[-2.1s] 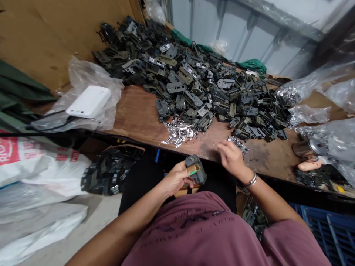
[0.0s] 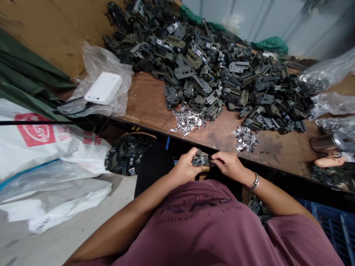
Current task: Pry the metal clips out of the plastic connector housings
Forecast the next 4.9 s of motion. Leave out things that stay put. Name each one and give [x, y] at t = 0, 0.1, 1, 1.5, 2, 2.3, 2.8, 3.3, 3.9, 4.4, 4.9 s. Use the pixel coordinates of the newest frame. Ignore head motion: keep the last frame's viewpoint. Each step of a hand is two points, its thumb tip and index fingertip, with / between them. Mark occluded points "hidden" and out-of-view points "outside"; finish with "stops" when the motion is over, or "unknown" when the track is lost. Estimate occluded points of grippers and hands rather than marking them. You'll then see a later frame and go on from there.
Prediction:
dark plastic connector housing: [201, 160] [202, 158] [201, 159] [201, 160] [201, 160] [202, 159] [201, 162] [200, 162] [201, 163] [197, 161] [192, 159]
left hand: [207, 168]/[204, 158] [206, 166]/[202, 157] [207, 169]/[201, 161] [207, 169]/[203, 161] [206, 170]/[200, 162] [208, 168]/[201, 160] [205, 171]/[201, 163] [206, 170]/[200, 160] [207, 172]/[203, 161] [205, 169]/[196, 158] [195, 172]/[198, 155]
right hand: [214, 159]/[211, 161] [216, 157]/[213, 156] [215, 164]/[209, 163] [216, 164]/[210, 165] [215, 164]/[210, 163] [215, 169]/[208, 167] [215, 167]/[208, 167] [216, 164]/[213, 159] [215, 166]/[209, 163] [214, 160]/[213, 153] [203, 156]/[199, 148]

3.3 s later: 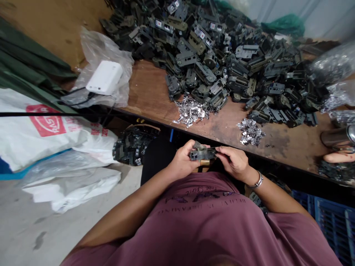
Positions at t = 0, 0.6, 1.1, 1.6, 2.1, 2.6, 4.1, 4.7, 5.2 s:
dark plastic connector housing: [202, 154] [204, 155] [200, 153] [194, 151] [186, 145] [193, 148] [204, 143] [201, 146] [185, 150]
small silver metal clip: hidden hidden hidden hidden [207, 116] [219, 130] hidden hidden hidden
left hand: [208, 162]/[202, 152] [210, 164]/[206, 154] [208, 161]/[198, 150] [197, 164]/[200, 147] [190, 141]/[192, 135] [201, 137]/[199, 138] [209, 151]/[206, 144] [209, 152]/[203, 148] [185, 131]/[190, 140]
right hand: [219, 157]/[216, 151] [218, 158]/[212, 155] [217, 152]/[216, 146] [206, 148]/[201, 140] [211, 120]/[209, 118] [226, 129]/[226, 128] [211, 144]/[208, 145] [214, 149]/[210, 142] [214, 154]/[211, 151]

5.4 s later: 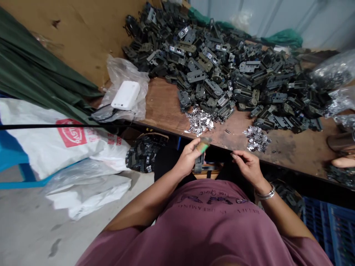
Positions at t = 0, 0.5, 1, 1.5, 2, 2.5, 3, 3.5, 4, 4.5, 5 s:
dark plastic connector housing: hidden [265, 124] [242, 137] [218, 149] [218, 151] [214, 157] [213, 156] [213, 160] [210, 157] [209, 155] [208, 152]
left hand: [208, 147]/[206, 149] [211, 150]/[208, 154] [230, 154]/[228, 151] [226, 150]/[220, 150] [222, 158]/[217, 152] [220, 166]/[215, 158] [219, 164]/[214, 155] [216, 173]/[216, 154] [217, 152]/[216, 148] [216, 150]/[215, 145] [214, 157]/[213, 148]
right hand: [233, 157]/[231, 154] [269, 129]/[271, 121] [249, 142]/[246, 140] [248, 131]/[248, 133] [230, 150]/[227, 153] [227, 162]/[220, 160] [229, 154]/[227, 151] [225, 157]/[220, 149] [229, 133]/[230, 133] [223, 136]/[226, 138] [214, 150]/[212, 152]

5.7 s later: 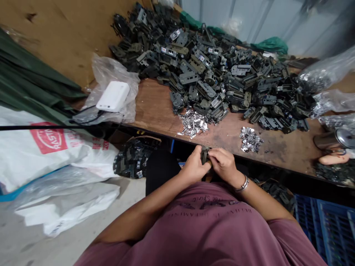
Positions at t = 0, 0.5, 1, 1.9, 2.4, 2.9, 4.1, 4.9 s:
dark plastic connector housing: [205, 155] [197, 154] [190, 159] hidden hidden hidden hidden hidden
dark plastic connector housing: hidden hidden hidden hidden [209, 148] [208, 152] [214, 154] [211, 161]
left hand: [208, 162]/[205, 156] [203, 154]/[200, 159] [192, 147]/[196, 152] [213, 153]/[212, 155] [212, 149]/[212, 150] [218, 158]/[212, 155] [222, 162]/[213, 156] [219, 169]/[215, 160]
right hand: [210, 155]/[205, 156] [213, 159]/[210, 157] [218, 154]/[215, 151] [219, 117]/[213, 110] [233, 147]/[226, 142] [230, 140]/[230, 140] [229, 151]/[229, 154] [224, 164]/[218, 163]

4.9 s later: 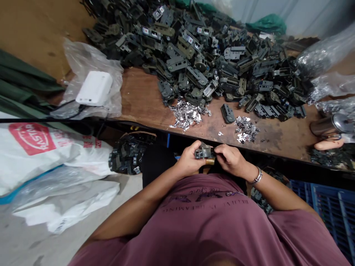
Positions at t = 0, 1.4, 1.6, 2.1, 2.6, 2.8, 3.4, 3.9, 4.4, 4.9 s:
dark plastic connector housing: [205, 153] [201, 150] [202, 152] [194, 150] [186, 154] [192, 151] [197, 148] [195, 147] [195, 150] [187, 152]
left hand: [214, 161]/[209, 151] [209, 158]/[203, 149] [211, 159]/[203, 149] [198, 148]/[201, 143] [192, 143]/[192, 143] [198, 145]/[197, 138] [202, 148]/[202, 138] [201, 152]/[198, 146] [203, 155]/[197, 152] unknown
right hand: [218, 155]/[212, 154] [219, 153]/[216, 147] [212, 149]/[211, 144] [203, 141]/[200, 136] [213, 119]/[214, 121] [209, 133]/[209, 131] [204, 142]/[202, 141] [203, 146]/[197, 146] [206, 150]/[200, 145] [210, 154]/[207, 151]

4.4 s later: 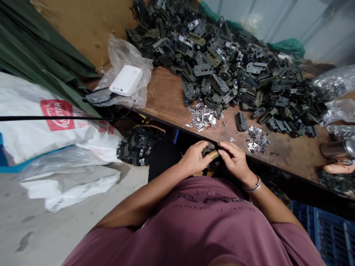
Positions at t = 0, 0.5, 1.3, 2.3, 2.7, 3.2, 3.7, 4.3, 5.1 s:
dark plastic connector housing: [210, 151] [200, 152] [188, 152] hidden hidden hidden hidden hidden hidden
dark gray plastic connector housing: [241, 121] [241, 121] [242, 121] [217, 153] [216, 147] [217, 152] [215, 152] [208, 154] [200, 159]
right hand: [220, 152]/[215, 147] [222, 156]/[219, 153] [241, 126]/[252, 118] [239, 143]/[236, 138] [234, 141]/[233, 142] [231, 154]/[226, 152] [228, 151]/[227, 147] [222, 142]/[217, 138] [228, 132]/[230, 132]

